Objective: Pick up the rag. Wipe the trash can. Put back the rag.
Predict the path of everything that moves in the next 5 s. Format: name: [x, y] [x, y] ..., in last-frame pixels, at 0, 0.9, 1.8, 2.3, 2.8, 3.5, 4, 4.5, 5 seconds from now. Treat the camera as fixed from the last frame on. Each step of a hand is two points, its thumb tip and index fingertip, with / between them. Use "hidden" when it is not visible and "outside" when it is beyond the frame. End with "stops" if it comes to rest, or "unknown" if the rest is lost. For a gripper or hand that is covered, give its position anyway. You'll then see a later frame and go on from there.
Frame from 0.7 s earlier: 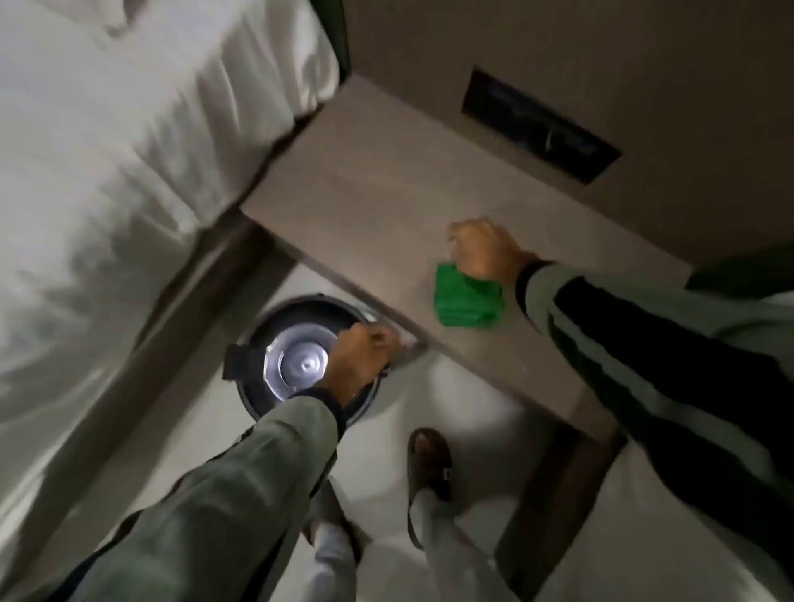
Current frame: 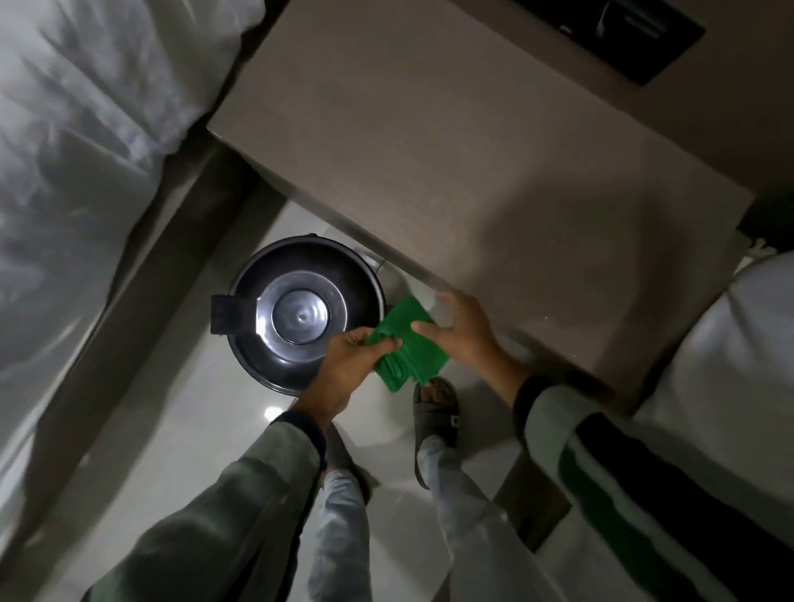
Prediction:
green rag: [407, 344] [429, 367] [306, 332] [291, 300] [305, 281] [318, 293] [329, 327] [343, 345] [421, 342]
black pedal trash can with lid: [305, 315] [296, 333] [261, 341] [258, 337] [263, 336] [276, 288] [290, 280] [291, 290] [319, 326]
left hand: [396, 345]/[392, 343] [350, 361]/[294, 300] [265, 401]/[234, 324] [271, 405]/[249, 329] [269, 400]/[247, 322] [301, 295]/[252, 243] [309, 305]/[265, 236] [299, 315]/[259, 240] [367, 352]/[345, 319]
right hand: [409, 324]/[428, 310] [430, 366]/[432, 346] [313, 358]/[308, 314] [294, 328]/[279, 293] [312, 287]/[308, 279] [315, 315]/[319, 283] [331, 324]/[346, 315] [355, 336]/[351, 334] [423, 338]/[431, 319]

